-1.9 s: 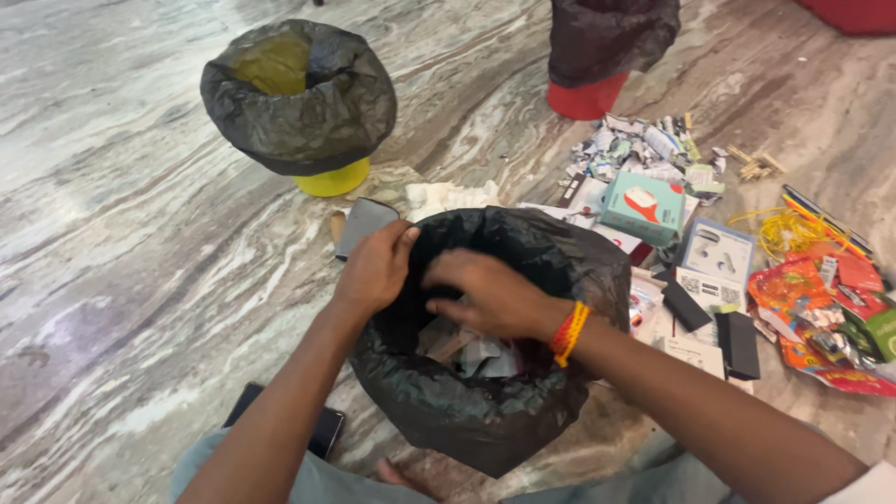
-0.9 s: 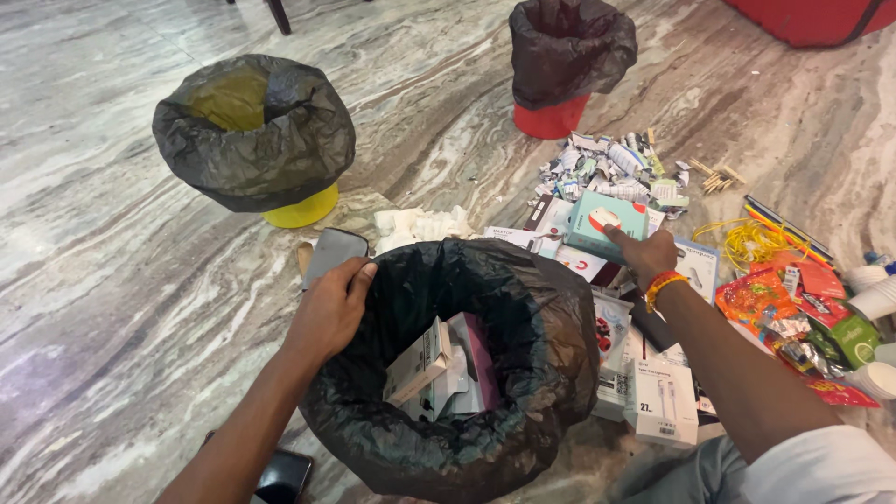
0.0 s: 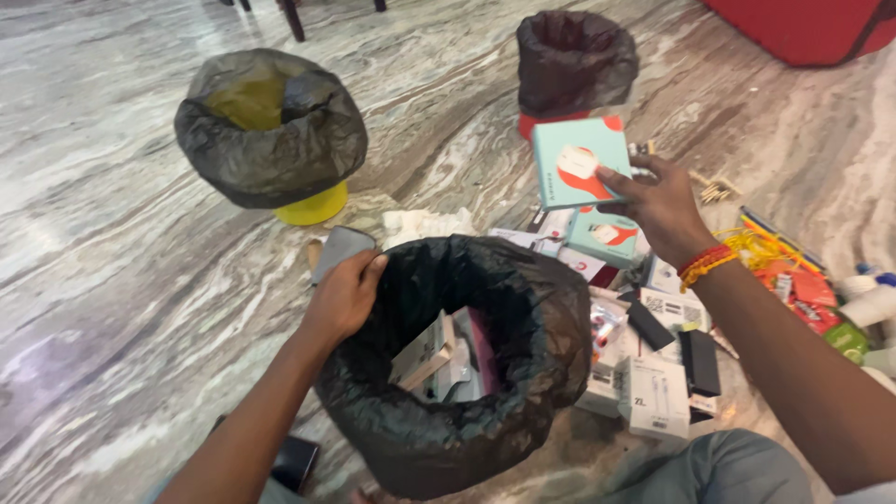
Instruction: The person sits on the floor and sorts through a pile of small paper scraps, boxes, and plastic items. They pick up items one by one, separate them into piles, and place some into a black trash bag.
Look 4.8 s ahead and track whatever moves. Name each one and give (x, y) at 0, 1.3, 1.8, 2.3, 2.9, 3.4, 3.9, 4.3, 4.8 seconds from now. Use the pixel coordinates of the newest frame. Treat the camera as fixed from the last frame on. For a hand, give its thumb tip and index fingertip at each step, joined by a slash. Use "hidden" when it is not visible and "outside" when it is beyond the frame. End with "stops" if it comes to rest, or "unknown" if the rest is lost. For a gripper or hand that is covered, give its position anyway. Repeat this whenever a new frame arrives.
teal and orange charger box: (581, 162) (419, 370) (424, 369) (422, 376) stops
teal and orange charger box: (605, 234) (605, 234) (605, 234) (605, 234) (606, 236) (601, 238) (607, 169) (524, 183) (453, 315)
large bin lined with black trash bag: (451, 361) (471, 369) (469, 371) (463, 370) (463, 359) (466, 354) (467, 354) (467, 360) (473, 365)
left hand: (382, 257)/(380, 264) (384, 256)/(384, 258) (383, 256)/(382, 261) (412, 245)/(381, 240) (432, 245)/(418, 256) stops
right hand: (606, 174)/(615, 163) (455, 392)/(420, 379) (450, 383)/(426, 373) (498, 292)/(497, 275) (610, 241)/(652, 253) (620, 243)/(627, 251) (631, 182)/(636, 179) (572, 191)/(568, 155) (479, 301)/(487, 267)

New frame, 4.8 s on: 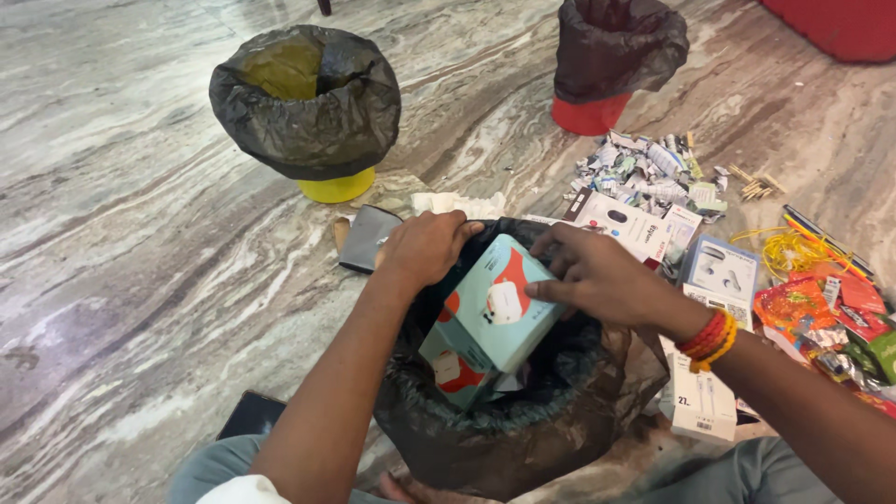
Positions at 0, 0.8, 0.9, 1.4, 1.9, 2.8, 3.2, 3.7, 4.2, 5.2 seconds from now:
teal and orange charger box: (503, 301) (455, 350) (458, 352) (445, 356) (448, 356) (447, 343) stops
small black box: (747, 360) (747, 360) (747, 360) (747, 360) (747, 360) (749, 370) (735, 346) (688, 302) (685, 283) (488, 236)
small black box: (696, 323) (696, 323) (696, 323) (696, 323) (696, 323) (696, 323) (696, 323) (696, 317) (691, 299) (488, 259)
large bin lined with black trash bag: (515, 354) (513, 359) (516, 358) (515, 368) (514, 362) (486, 360) (480, 359) (481, 357) (487, 361) (492, 370)
left hand: (479, 224)/(460, 234) (481, 224)/(461, 234) (482, 226)/(462, 236) (481, 230)/(463, 237) (484, 229)/(464, 233) (478, 231)/(454, 235) (476, 231)/(453, 235) (479, 231)/(455, 235) (480, 230)/(456, 235) (461, 239)/(453, 234)
right hand: (531, 289)/(538, 254) (485, 371)/(445, 340) (483, 362)/(447, 341) (455, 345)/(462, 333) (466, 343)/(456, 334) (728, 345)/(759, 332) (718, 353)/(728, 304) (676, 327)/(703, 305) (683, 318)/(710, 296) (471, 266)/(469, 219)

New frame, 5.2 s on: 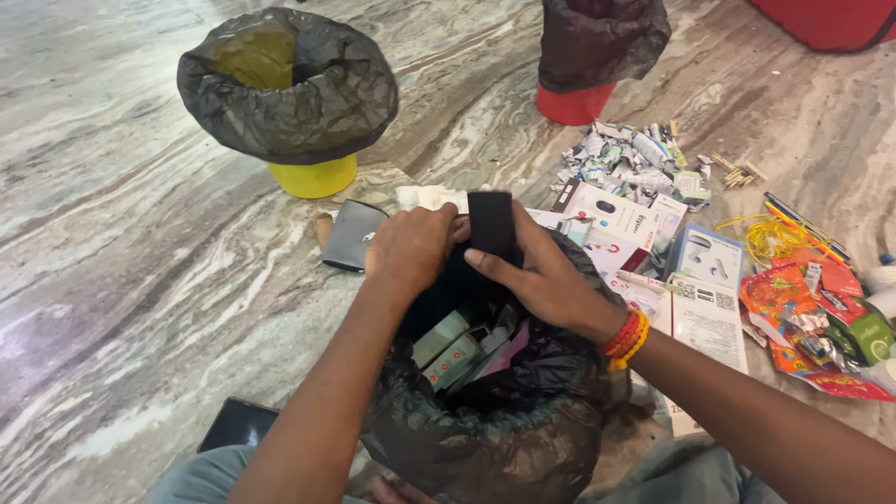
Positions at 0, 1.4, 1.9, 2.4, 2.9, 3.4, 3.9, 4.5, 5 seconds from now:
small pale green paper scrap: hidden hidden (675, 271) (507, 272) hidden hidden hidden hidden hidden
white 27W cable box: (683, 410) (683, 410) (683, 410) (683, 410) (683, 410) (701, 396) (697, 264) (488, 279) (441, 324)
left hand: (455, 230)/(446, 225) (469, 221)/(447, 227) stops
right hand: (470, 258)/(466, 209) (661, 238)/(648, 220) (672, 277)/(671, 265) (518, 272)/(517, 253) (629, 252)/(627, 242) (654, 385)/(687, 347) (676, 282)/(712, 223) (508, 317)/(515, 244) (458, 347)/(453, 306)

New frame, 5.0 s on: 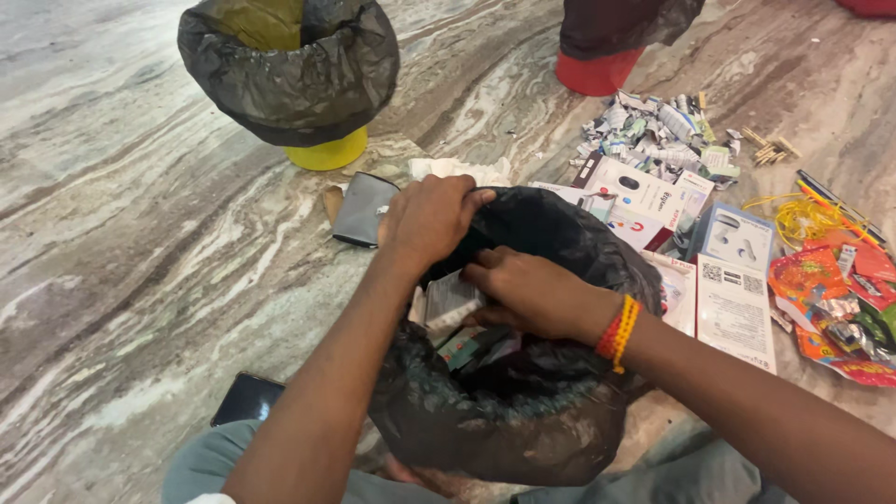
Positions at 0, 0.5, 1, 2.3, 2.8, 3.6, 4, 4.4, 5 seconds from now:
white 27W cable box: (454, 298) (432, 302) (435, 307) (455, 292) stops
white Adapto charger box: hidden hidden hidden (677, 292) (700, 284) (738, 242) (728, 218) (692, 210) (483, 291)
right hand: (471, 322)/(467, 280) (444, 328)/(433, 302) (437, 328)/(443, 302) (664, 335)/(666, 246) (692, 327)/(714, 248) (724, 265)/(742, 207) (757, 194)/(729, 185) (706, 174)/(702, 154) (472, 283)/(491, 240)

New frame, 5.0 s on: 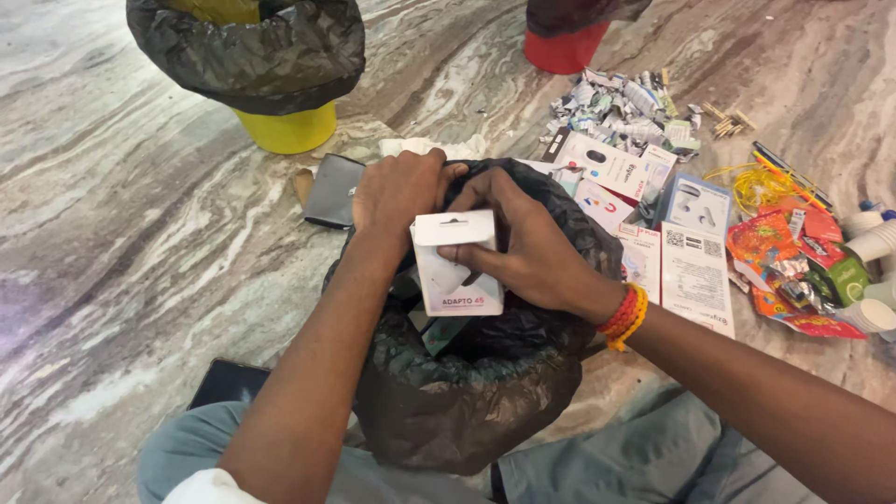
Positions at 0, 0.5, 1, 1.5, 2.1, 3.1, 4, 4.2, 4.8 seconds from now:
white Adapto charger box: (458, 263) (441, 311) (439, 313) (447, 312) (447, 312) (447, 312) hidden hidden hidden
orange and white toy truck packaging: (605, 213) (605, 213) (605, 213) (605, 213) (627, 215) (595, 220) (474, 269) (481, 269) (466, 279)
large bin lined with black trash bag: (479, 314) (487, 313) (485, 314) (480, 304) (480, 311) (488, 308) (485, 292) (496, 303) (503, 295)
left hand: (462, 168)/(434, 177) (466, 168)/(437, 176) (469, 168)/(438, 176) (468, 169)/(437, 178) (471, 167)/(438, 175) (468, 167)/(449, 168) (463, 167)/(447, 169) (468, 166)/(451, 166) (472, 166)/(448, 176)
right hand: (445, 253)/(462, 210) (452, 315)/(465, 285) (470, 314)/(464, 307) (621, 245)/(629, 213) (627, 272)/(618, 249) (643, 215)/(607, 155) (490, 275)/(498, 245) (499, 252)/(537, 193) (435, 315)/(449, 253)

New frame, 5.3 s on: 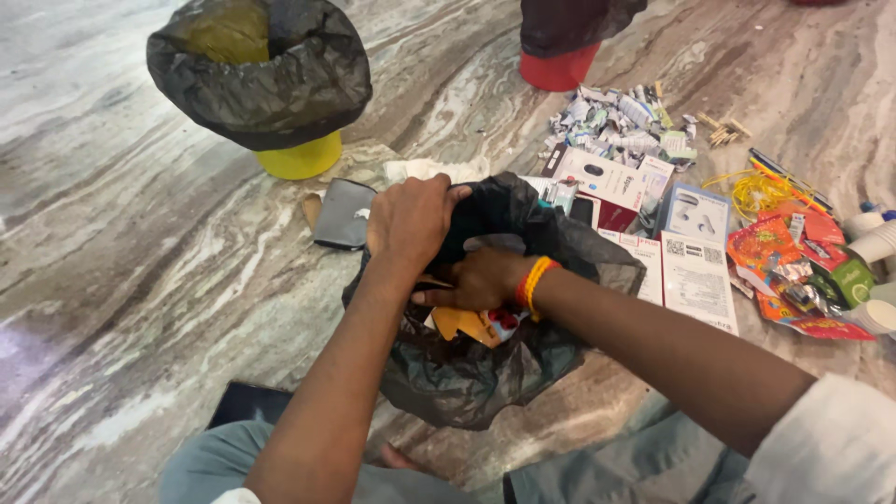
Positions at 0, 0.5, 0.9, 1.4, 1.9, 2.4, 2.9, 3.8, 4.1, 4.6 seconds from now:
orange and white toy truck packaging: (472, 311) (467, 315) (469, 308) (398, 279) (398, 279) (398, 279) (398, 279) (398, 279) hidden hidden
flattened white and teal cable packaging: (549, 193) (549, 193) (547, 196) (545, 198) (543, 200) (541, 197) (564, 115) (427, 227) (378, 250) (364, 279)
large bin lined with black trash bag: (487, 301) (490, 304) (492, 303) (429, 305) (400, 288) (400, 297) (403, 295) (417, 292) (417, 286) (421, 285)
left hand: (469, 188)/(442, 199) (470, 187)/(443, 197) (470, 187)/(445, 197) (393, 192)/(366, 201) (337, 185)/(313, 200) (344, 192)/(320, 205) (344, 191)/(320, 205) (346, 188)/(325, 198) (350, 187)/(328, 196) (349, 187)/(331, 203)
right hand: (422, 302)/(442, 288) (410, 291)/(407, 286) (443, 267)/(462, 263) (498, 206)/(503, 203) (565, 214)/(572, 220) (562, 206)/(565, 203) (625, 128)/(616, 124) (476, 176)/(463, 177) (435, 205)/(426, 206) (371, 328)/(345, 261)

